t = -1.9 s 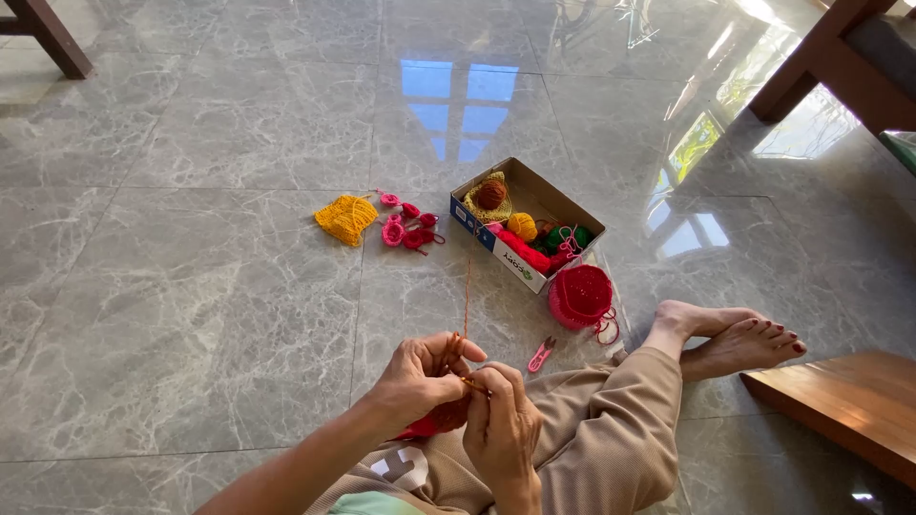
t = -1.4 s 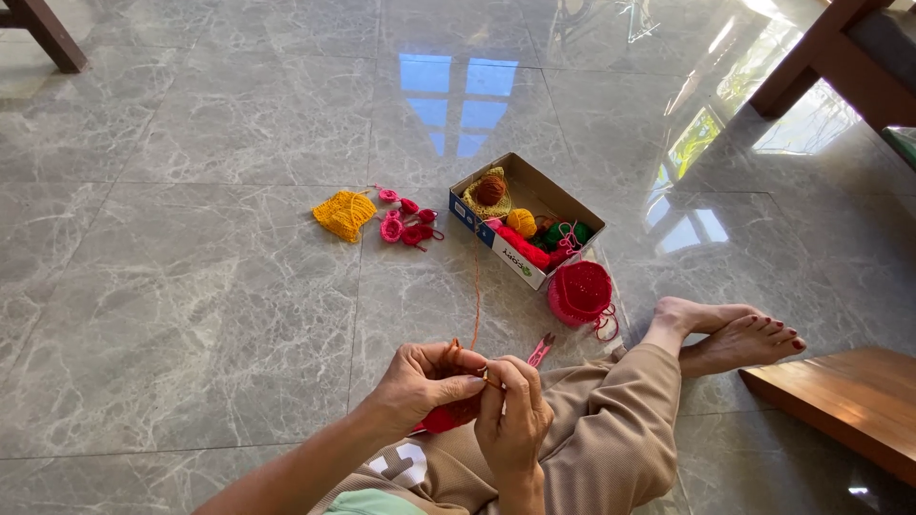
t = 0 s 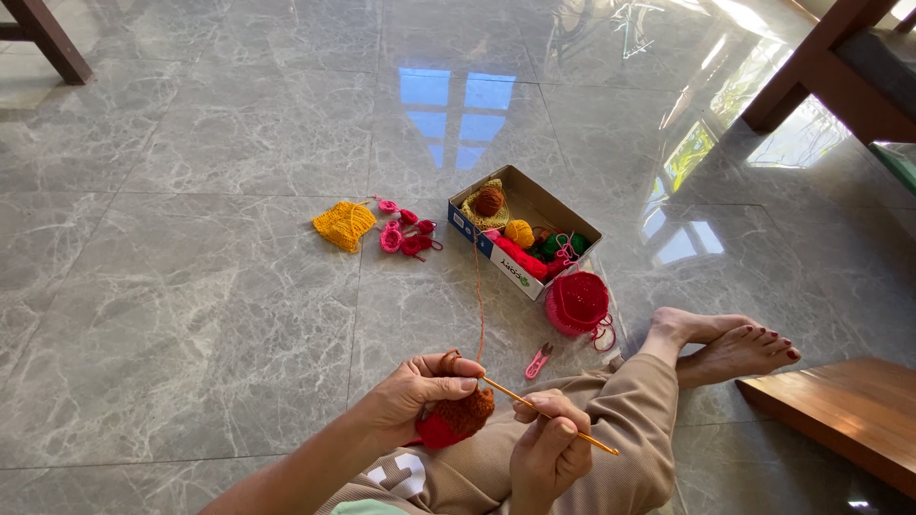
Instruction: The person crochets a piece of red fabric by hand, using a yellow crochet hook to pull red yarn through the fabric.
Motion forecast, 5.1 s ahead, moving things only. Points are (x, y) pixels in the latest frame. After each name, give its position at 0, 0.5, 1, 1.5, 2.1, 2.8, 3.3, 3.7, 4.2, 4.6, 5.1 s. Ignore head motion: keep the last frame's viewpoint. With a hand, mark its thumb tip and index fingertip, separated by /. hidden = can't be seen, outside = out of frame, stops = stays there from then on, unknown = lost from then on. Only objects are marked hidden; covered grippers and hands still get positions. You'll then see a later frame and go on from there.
yellow crochet hook: (547, 415) (547, 410) (502, 392) (526, 386) (524, 388) (514, 382) (523, 391) (520, 393) (534, 394) (541, 415) (494, 439)
red and brown crocheted fabric: (455, 416) (455, 417) (454, 418) (471, 422) (471, 426) (464, 432) (461, 421) (462, 427) (459, 425) (447, 423) (439, 395)
left hand: (467, 386)/(473, 373) (471, 386)/(475, 376) (474, 394)/(483, 358) (456, 378)/(463, 317) (461, 406)/(449, 295) (481, 406)/(448, 303) (476, 398)/(436, 299) (480, 414)/(461, 315) (465, 418)/(479, 334) (464, 408)/(473, 335) (451, 378)/(452, 321)
right hand: (567, 424)/(538, 406) (559, 410)/(537, 402) (499, 397)/(514, 394) (541, 391)/(537, 383) (541, 394)/(536, 387) (541, 386)/(527, 378) (539, 394)/(531, 389) (542, 406)/(530, 389) (560, 392)/(543, 384) (542, 411)/(538, 406) (471, 418)/(479, 408)

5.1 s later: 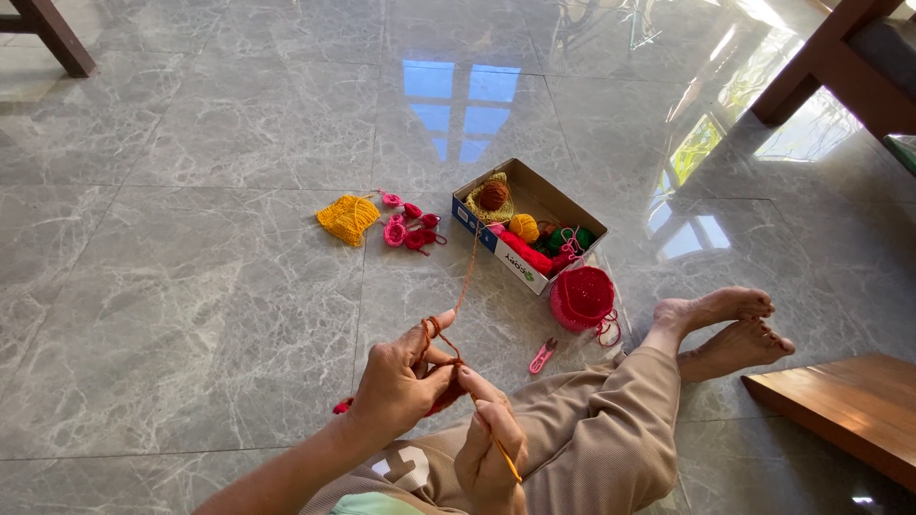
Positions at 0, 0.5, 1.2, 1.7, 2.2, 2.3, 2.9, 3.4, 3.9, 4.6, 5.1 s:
yellow crochet hook: (495, 436) (484, 404) (539, 416) (515, 407) (537, 425) (544, 422) (531, 412) (536, 412) (553, 425) (503, 409) (548, 433)
red and brown crocheted fabric: (441, 392) (441, 416) (440, 419) (467, 414) (453, 417) (449, 414) (468, 412) (463, 420) (450, 422) (464, 426) (447, 423)
left hand: (453, 375)/(454, 317) (461, 391)/(456, 309) (451, 405)/(476, 333) (480, 396)/(469, 317) (465, 403)/(482, 329) (463, 399)/(480, 341) (481, 406)/(478, 312) (477, 403)/(488, 332) (459, 403)/(481, 337) (481, 409)/(483, 325) (450, 408)/(483, 352)
right hand: (473, 415)/(481, 405) (482, 420)/(485, 415) (551, 423)/(543, 414) (513, 411)/(513, 404) (538, 425)/(539, 417) (546, 425)/(543, 416) (527, 415)/(529, 409) (546, 425)/(543, 411) (568, 439)/(559, 423) (499, 416)/(502, 415) (555, 441)/(554, 430)

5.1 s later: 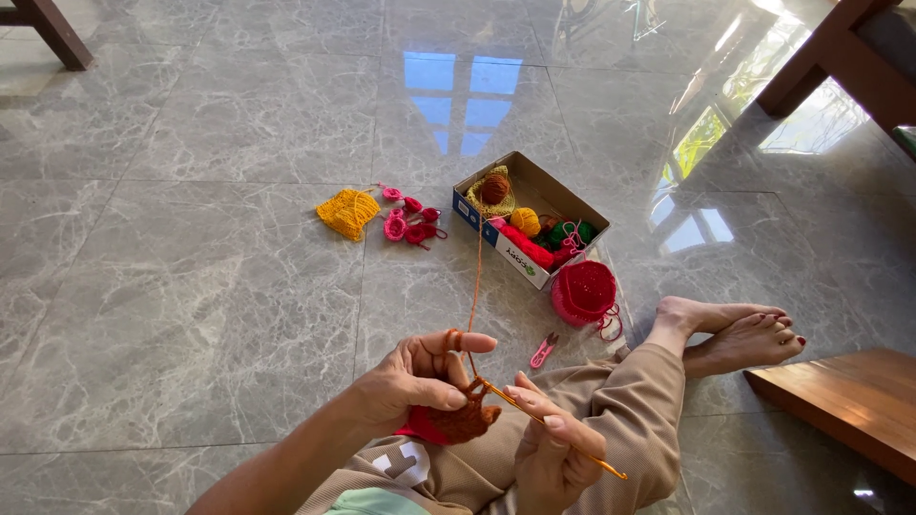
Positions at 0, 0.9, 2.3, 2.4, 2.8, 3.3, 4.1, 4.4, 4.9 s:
yellow crochet hook: (551, 428) (539, 398) (539, 401) (539, 393) (533, 404) (534, 382) (539, 391) (510, 418) (530, 387)
red and brown crocheted fabric: (449, 418) (481, 422) (453, 423) (459, 422) (486, 410) (485, 423) (448, 429) (450, 430) (447, 440)
left hand: (453, 402)/(486, 346) (492, 419)/(503, 327) (460, 409)/(484, 346) (473, 407)/(488, 318) (495, 415)/(469, 302) (493, 420)/(483, 321) (479, 399)/(474, 309) (474, 383)/(467, 311) (478, 408)/(491, 327)
right hand: (559, 436)/(558, 425) (552, 410)/(547, 396) (568, 405)/(557, 394) (567, 402)/(560, 387) (537, 415)/(537, 399) (556, 395)/(546, 376) (554, 397)/(544, 382) (499, 412)/(500, 407) (546, 397)/(538, 384)

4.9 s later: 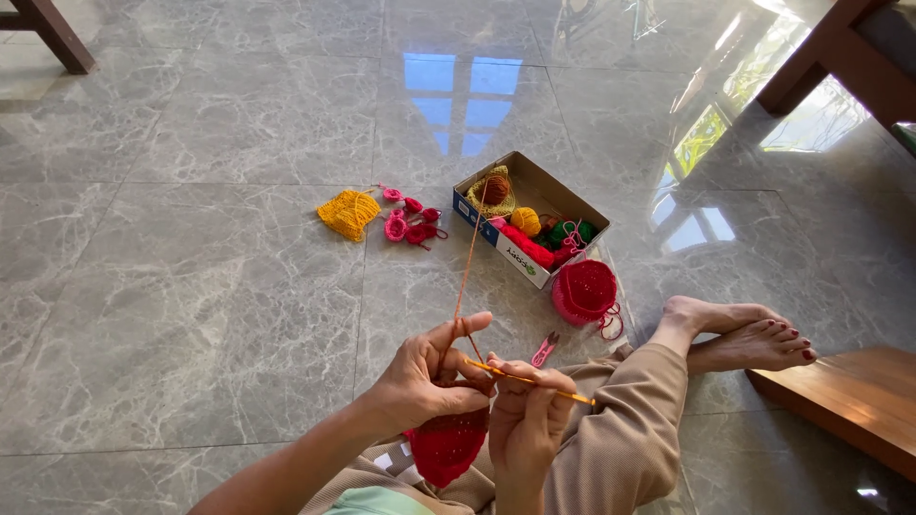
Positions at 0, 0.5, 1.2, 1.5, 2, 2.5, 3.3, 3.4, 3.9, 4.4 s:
yellow crochet hook: (530, 382) (544, 392) (550, 398) (548, 401) (527, 423) (523, 418) (522, 400) (532, 396) (522, 409) (518, 409)
red and brown crocheted fabric: (448, 435) (431, 440) (430, 438) (429, 438) (437, 433) (437, 436) (463, 430) (478, 422) (455, 426) (434, 435)
left hand: (478, 403)/(490, 323) (471, 410)/(483, 330) (472, 409)/(486, 329) (467, 406)/(485, 329) (471, 394)/(473, 319) (462, 396)/(477, 322) (477, 410)/(490, 319) (485, 410)/(489, 305) (489, 387)/(481, 303) (464, 395)/(481, 305)
right hand: (546, 392)/(537, 378) (568, 395)/(548, 385) (569, 401)/(551, 389) (559, 407)/(548, 391) (518, 410)/(520, 408) (525, 431)/(519, 415) (524, 403)/(521, 396) (543, 404)/(534, 392) (517, 403)/(517, 397) (520, 414)/(514, 405)

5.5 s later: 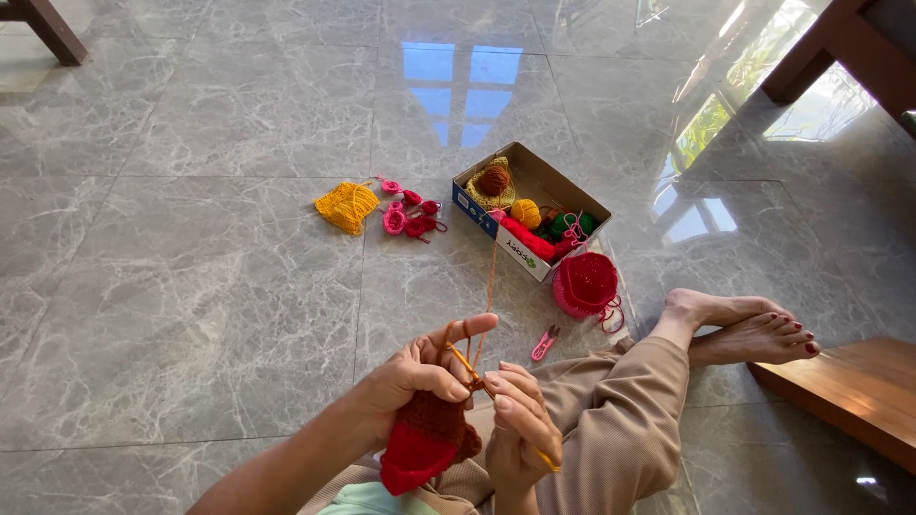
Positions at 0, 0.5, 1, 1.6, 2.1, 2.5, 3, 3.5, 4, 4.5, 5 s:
yellow crochet hook: (502, 406) (532, 425) (549, 428) (542, 443) (520, 445) (520, 437) (530, 411) (542, 433) (552, 436) (522, 396) (534, 384)
red and brown crocheted fabric: (426, 441) (407, 435) (426, 440) (415, 440) (415, 435) (432, 445) (447, 451) (442, 447) (424, 451) (455, 449) (466, 424)
left hand: (453, 396)/(489, 323) (429, 394)/(485, 332) (468, 402)/(487, 324) (451, 399)/(493, 329) (448, 389)/(485, 314) (467, 399)/(484, 304) (478, 401)/(485, 311) (471, 397)/(477, 309) (453, 403)/(485, 334) (489, 407)/(501, 331) (475, 394)/(485, 326)
right hand: (499, 414)/(498, 409) (542, 439)/(536, 422) (561, 431)/(554, 423) (547, 443)/(546, 440) (522, 456)/(521, 447) (520, 448)/(519, 440) (535, 422)/(536, 411) (545, 442)/(542, 432) (574, 449)/(564, 438) (537, 402)/(525, 391) (566, 382)/(547, 379)

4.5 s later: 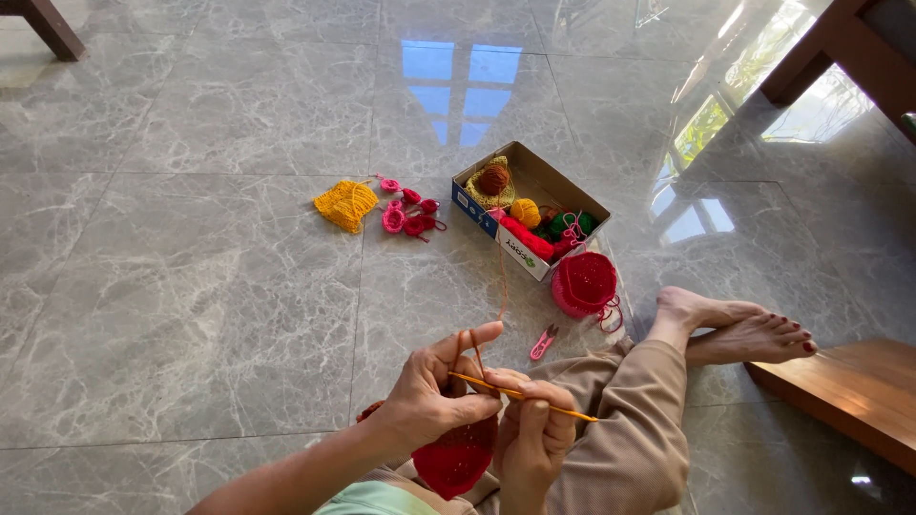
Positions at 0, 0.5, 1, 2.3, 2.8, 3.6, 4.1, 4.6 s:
yellow crochet hook: (522, 396) (532, 384) (540, 388) (543, 412) (493, 414) (543, 424) (536, 407) (531, 407)
red and brown crocheted fabric: (455, 449) (464, 424) (472, 431) (433, 430) (446, 427) (437, 424) (456, 426) (462, 437)
left hand: (489, 407)/(501, 331) (474, 394)/(484, 325) (499, 412)/(513, 338) (477, 402)/(498, 350) (467, 384)/(490, 328) (470, 385)/(491, 337) (493, 398)/(504, 333) (499, 401)/(496, 317)
right hand: (537, 402)/(525, 391) (564, 382)/(545, 379) (550, 415)/(551, 409) (543, 409)/(534, 401) (482, 393)/(483, 387) (548, 422)/(544, 419) (545, 412)/(536, 404) (537, 411)/(527, 400)

